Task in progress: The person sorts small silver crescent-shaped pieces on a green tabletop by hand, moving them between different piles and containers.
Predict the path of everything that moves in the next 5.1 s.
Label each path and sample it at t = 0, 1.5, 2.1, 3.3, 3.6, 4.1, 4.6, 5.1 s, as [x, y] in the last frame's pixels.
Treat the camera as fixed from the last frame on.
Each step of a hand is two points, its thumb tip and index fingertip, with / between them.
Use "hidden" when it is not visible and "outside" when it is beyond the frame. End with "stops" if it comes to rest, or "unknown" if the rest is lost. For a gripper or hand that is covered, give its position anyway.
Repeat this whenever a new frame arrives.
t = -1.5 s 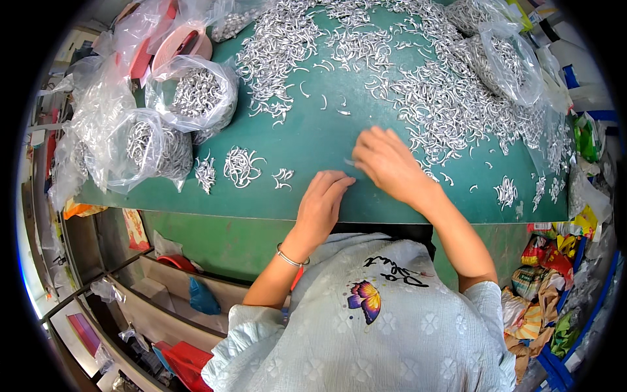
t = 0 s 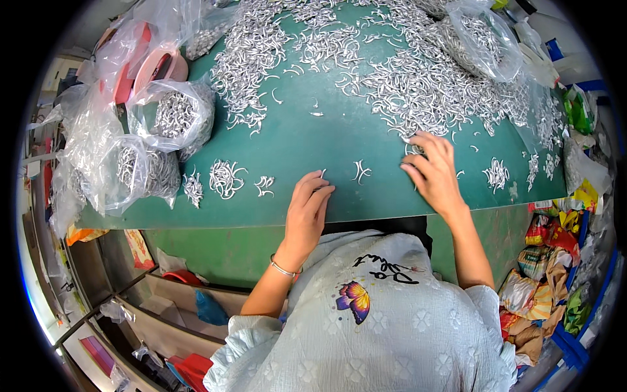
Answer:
small bunch of silver crescent pieces: [323, 174] [320, 187] [326, 184] [328, 191] [332, 191] stops
heap of silver crescent pieces: [423, 93] [423, 93] [423, 93] [395, 89] [401, 90] stops
left hand: [326, 196]/[331, 188] [322, 209]/[317, 189] [322, 204]/[334, 193] [315, 199]/[329, 192] [319, 198]/[329, 191] [327, 200]/[335, 193] [330, 197]/[333, 188] [334, 195]/[330, 179]
right hand: [404, 169]/[407, 158] [328, 186]/[328, 181] [419, 149]/[422, 139] [396, 97]/[395, 86] [437, 110]/[433, 100] [423, 133]/[426, 130] [432, 139]/[429, 135] [348, 193]/[346, 186]

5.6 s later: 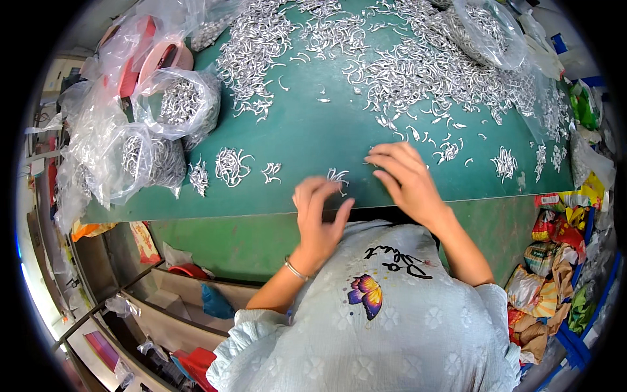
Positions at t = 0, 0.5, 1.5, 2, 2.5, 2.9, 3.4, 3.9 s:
small bunch of silver crescent pieces: [337, 180] [406, 172] [506, 163] hidden hidden hidden hidden hidden
left hand: [348, 205]/[343, 192] [329, 207]/[352, 198] [501, 172]/[505, 154] [399, 176]/[391, 137] [399, 115]/[408, 86] [376, 125]/[390, 114] [374, 130]/[385, 115] [354, 93]/[355, 74]
right hand: [374, 177]/[366, 160] [352, 233]/[334, 219] [508, 182]/[519, 173] [409, 138]/[432, 109] [418, 130]/[420, 98] [426, 155]/[435, 122] [452, 102]/[450, 95] [426, 127]/[435, 98]

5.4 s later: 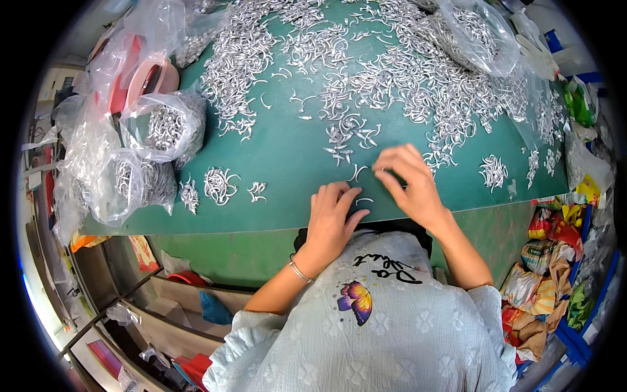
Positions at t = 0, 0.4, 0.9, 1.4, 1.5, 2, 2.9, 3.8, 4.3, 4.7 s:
small bunch of silver crescent pieces: [363, 200] [343, 201] [339, 196] [345, 196] [345, 195] [343, 196] [349, 187] [352, 194] stops
left hand: [363, 209]/[359, 190] [339, 206]/[337, 200] [335, 200]/[333, 194] [340, 200]/[338, 194] [339, 200]/[337, 194] [338, 200]/[336, 195] [339, 204]/[344, 187] [345, 213]/[356, 195] [343, 210]/[351, 197] [342, 206]/[349, 190]
right hand: [372, 182]/[371, 171] [393, 158]/[388, 149] [378, 156]/[376, 146] [363, 159]/[363, 150] [368, 156]/[370, 146] [371, 156]/[371, 148] [354, 173]/[354, 168] [394, 146]/[397, 138] [349, 171]/[348, 166] [356, 109]/[360, 105]

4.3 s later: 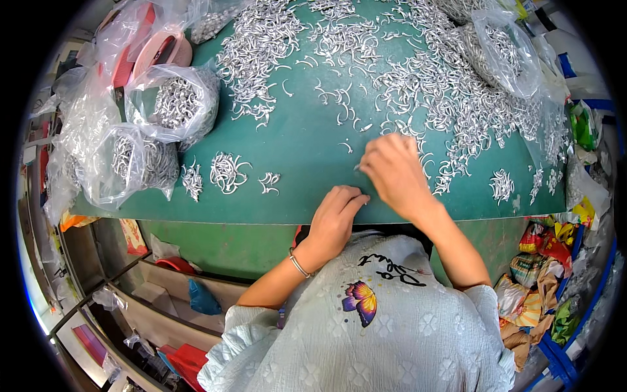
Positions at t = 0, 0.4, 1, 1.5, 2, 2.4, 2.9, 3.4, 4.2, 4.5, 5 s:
long silver crescent piece: hidden hidden [329, 146] [306, 155] stops
right hand: [367, 170]/[366, 165] [378, 108]/[383, 105] [337, 157]/[340, 150] [347, 111]/[347, 99] [332, 104]/[327, 92] [339, 115]/[341, 108] [319, 161]/[318, 156] [335, 124]/[337, 120] [339, 163]/[341, 154] [339, 174]/[336, 165] [368, 183]/[372, 178]

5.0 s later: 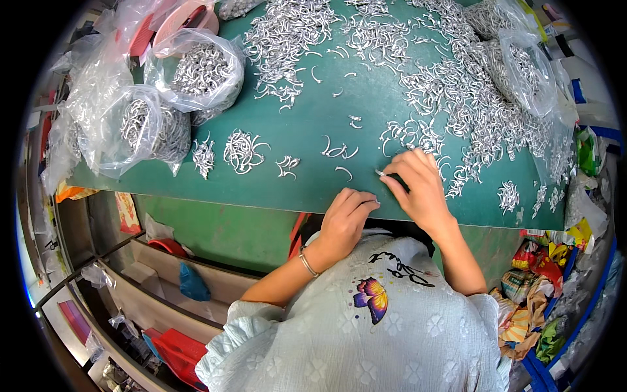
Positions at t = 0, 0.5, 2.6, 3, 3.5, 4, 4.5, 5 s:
left hand: [366, 214]/[375, 203] [364, 211]/[374, 204] [374, 210]/[382, 201] [373, 211]/[382, 202] [375, 212]/[385, 200] [379, 210]/[386, 200] stops
right hand: [384, 179]/[389, 174] [370, 158]/[374, 153] [366, 129]/[364, 115] [370, 129]/[367, 121] [347, 141]/[349, 136] [372, 134]/[371, 122] [313, 158]/[312, 152] [323, 160]/[311, 148]

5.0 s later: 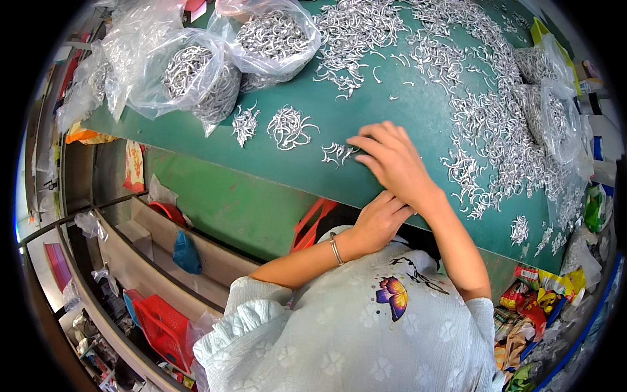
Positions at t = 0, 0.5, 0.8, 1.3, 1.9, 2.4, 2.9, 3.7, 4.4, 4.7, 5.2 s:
small bunch of silver crescent pieces: hidden hidden [417, 206] [418, 206] [416, 207] [414, 207] [414, 202] [418, 195] [420, 193] [420, 193] [429, 194]
curved silver crescent piece: [386, 171] [386, 171] [386, 171] [386, 171] [387, 148] stops
heap of silver crescent pieces: [496, 134] [496, 134] [496, 134] [496, 134] [496, 134] [496, 134] [496, 134] [496, 134] [501, 145] [510, 145] [510, 145]
left hand: [406, 215]/[415, 206] [405, 217]/[416, 205] [405, 219]/[416, 206] [406, 215]/[416, 208] [404, 217]/[414, 209] [399, 216]/[413, 207] [400, 208]/[414, 195] [407, 196]/[419, 187] [410, 195]/[420, 186] [411, 195]/[421, 187] [414, 203]/[430, 183]
right hand: [365, 156]/[357, 142] [358, 144]/[356, 141] [374, 146]/[371, 136] [382, 157]/[376, 139] [387, 147]/[383, 131] [446, 184]/[449, 170] [455, 158]/[461, 153] [487, 175]/[490, 173] [467, 186]/[478, 173] [495, 154]/[501, 145] [473, 190]/[479, 187]

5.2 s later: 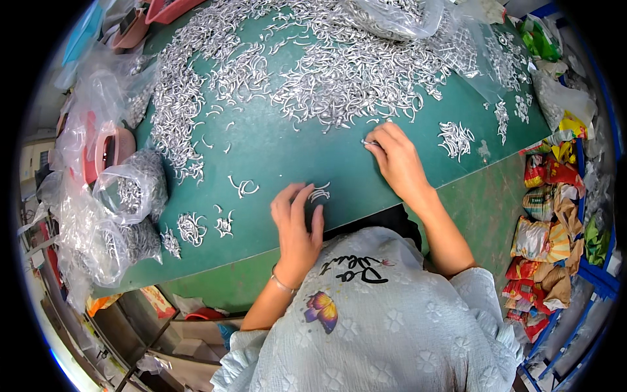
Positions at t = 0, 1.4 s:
small bunch of silver crescent pieces: [320, 192] [336, 192]
left hand: [316, 208]/[310, 186] [335, 208]/[339, 192]
right hand: [370, 147]/[373, 139] [246, 215]/[239, 211]

